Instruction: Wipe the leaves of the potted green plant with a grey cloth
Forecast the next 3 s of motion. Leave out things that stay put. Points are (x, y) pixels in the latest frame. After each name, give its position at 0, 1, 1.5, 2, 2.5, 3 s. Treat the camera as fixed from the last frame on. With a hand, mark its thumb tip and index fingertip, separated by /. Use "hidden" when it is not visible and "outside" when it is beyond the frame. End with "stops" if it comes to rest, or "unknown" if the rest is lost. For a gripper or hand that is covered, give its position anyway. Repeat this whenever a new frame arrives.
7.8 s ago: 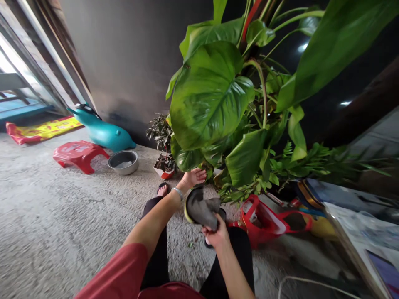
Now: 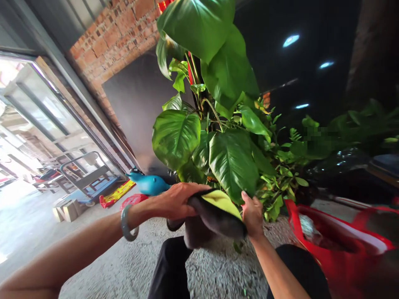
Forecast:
grey and yellow cloth: (213, 215) (237, 144) (216, 117) (223, 175) (203, 224) (180, 183)
left hand: (196, 204)/(213, 184) (222, 169)/(227, 145) (208, 148)/(201, 122) (202, 180)/(202, 155) (187, 216)/(198, 200) (171, 186)/(169, 171)
right hand: (241, 190)/(238, 199) (235, 191)/(235, 191) (237, 190)/(237, 187) (244, 189)/(242, 187) (236, 195)/(237, 194) (201, 191)/(202, 190)

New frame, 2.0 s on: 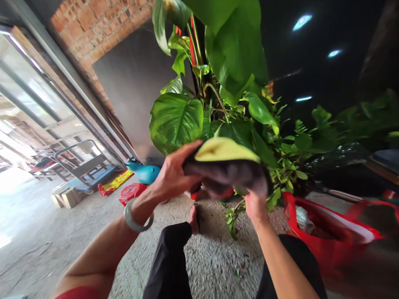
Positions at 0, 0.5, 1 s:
grey and yellow cloth: (227, 167) (203, 216) (179, 175)
left hand: (204, 172)/(205, 146) (187, 207)/(198, 192) (170, 178)/(168, 162)
right hand: (245, 182)/(243, 179) (236, 187)/(237, 186) (200, 183)/(201, 181)

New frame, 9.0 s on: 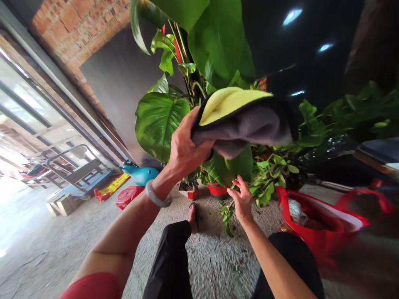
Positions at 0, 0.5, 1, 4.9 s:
grey and yellow cloth: (241, 121) (228, 166) (221, 191) (225, 142)
left hand: (211, 144)/(208, 115) (211, 170)/(215, 148) (207, 191)/(213, 172) (198, 159)/(192, 138)
right hand: (229, 187)/(234, 176) (237, 185)/(237, 177) (237, 187)/(235, 182) (242, 173)/(232, 173)

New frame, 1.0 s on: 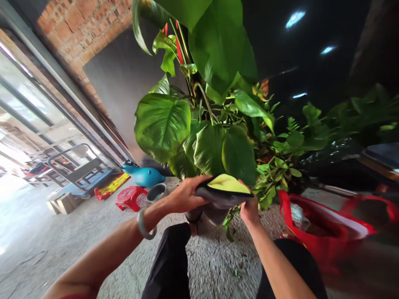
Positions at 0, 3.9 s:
grey and yellow cloth: (222, 195) (228, 145)
left hand: (208, 194)/(215, 174) (199, 162)/(193, 140)
right hand: (239, 190)/(237, 185) (244, 176)/(234, 176)

